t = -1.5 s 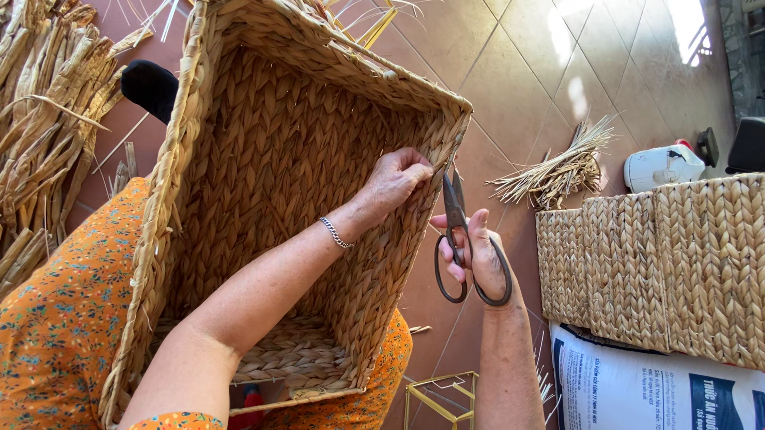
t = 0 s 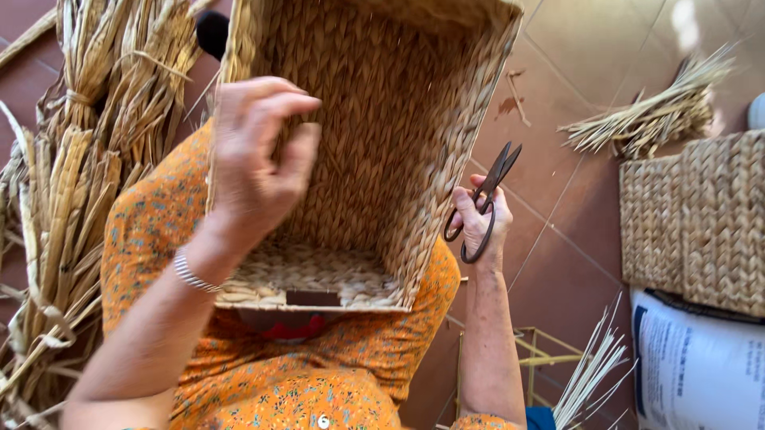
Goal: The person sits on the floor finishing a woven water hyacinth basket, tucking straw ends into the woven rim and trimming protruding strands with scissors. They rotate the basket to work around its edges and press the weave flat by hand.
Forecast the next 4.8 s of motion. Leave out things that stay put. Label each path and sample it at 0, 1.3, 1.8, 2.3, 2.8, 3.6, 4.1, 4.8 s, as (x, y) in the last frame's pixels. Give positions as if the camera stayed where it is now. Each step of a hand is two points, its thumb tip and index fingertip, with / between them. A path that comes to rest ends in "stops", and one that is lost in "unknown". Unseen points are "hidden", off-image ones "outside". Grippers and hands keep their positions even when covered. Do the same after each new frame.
rectangular woven water hyacinth basket: (356, 137) (382, 185) (384, 189) stops
dark metal scissors: (484, 199) (455, 234) (468, 244) (312, 225) (301, 217) stops
left hand: (307, 128)/(303, 111) (303, 207)/(299, 183) (298, 200)/(296, 172) (293, 190)/(298, 177) stops
right hand: (460, 191)/(473, 180) (439, 227)/(450, 225) (459, 240)/(467, 230) (304, 219)/(307, 216) (292, 208)/(299, 200) (293, 215)/(310, 200) (294, 215)/(299, 201) (296, 209)/(298, 200)

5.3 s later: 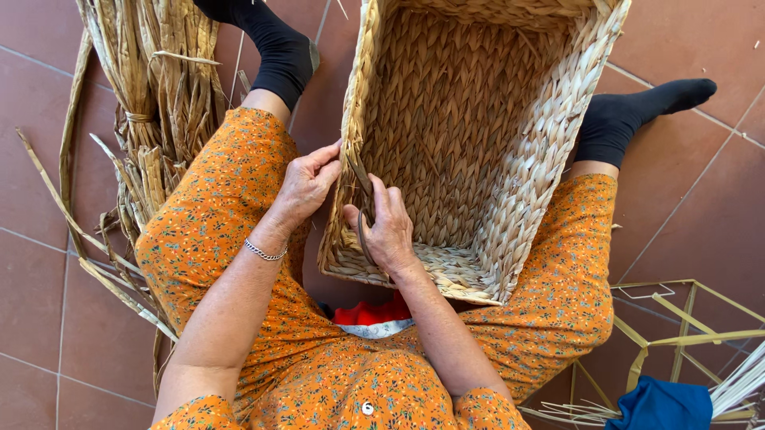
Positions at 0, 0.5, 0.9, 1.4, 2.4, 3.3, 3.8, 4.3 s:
dark metal scissors: (365, 203) (363, 190) (357, 192) (356, 190) (353, 192) (359, 194) (374, 171) (375, 187)
right hand: (345, 209)/(372, 174) (346, 195)/(375, 156) (341, 195)/(362, 162) (340, 191)/(366, 155) (338, 188)/(359, 156) (346, 181)/(360, 167) (364, 155)/(357, 152) (369, 173)/(364, 169)

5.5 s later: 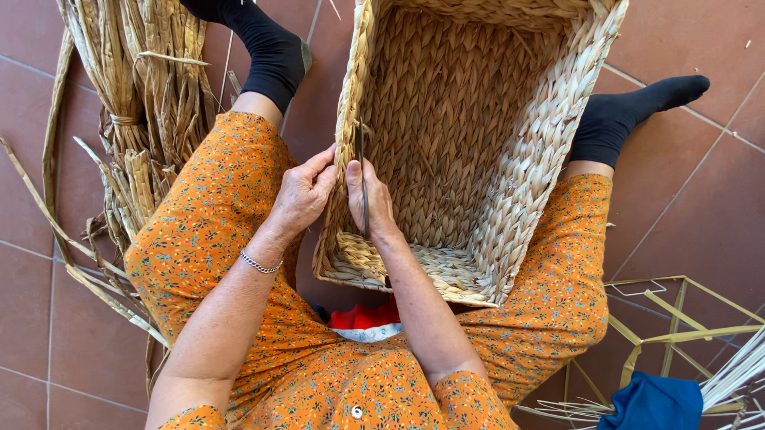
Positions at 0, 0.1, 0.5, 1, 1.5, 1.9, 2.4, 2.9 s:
dark metal scissors: (363, 177) (364, 179) (356, 175) (369, 179) (371, 187) (359, 175) (376, 176) (422, 206)
left hand: (334, 167)/(335, 144) (334, 168)/(335, 145) (333, 167)/(336, 143) (334, 168)/(336, 146) (333, 167)/(338, 144) (332, 168)/(336, 146) (332, 168)/(336, 146) (345, 188)/(331, 150)
right hand: (353, 163)/(355, 160) (353, 167)/(358, 153) (345, 160)/(356, 157) (361, 158)/(350, 167) (368, 173)/(358, 164) (348, 161)/(356, 151) (378, 156)/(360, 156) (418, 182)/(410, 186)

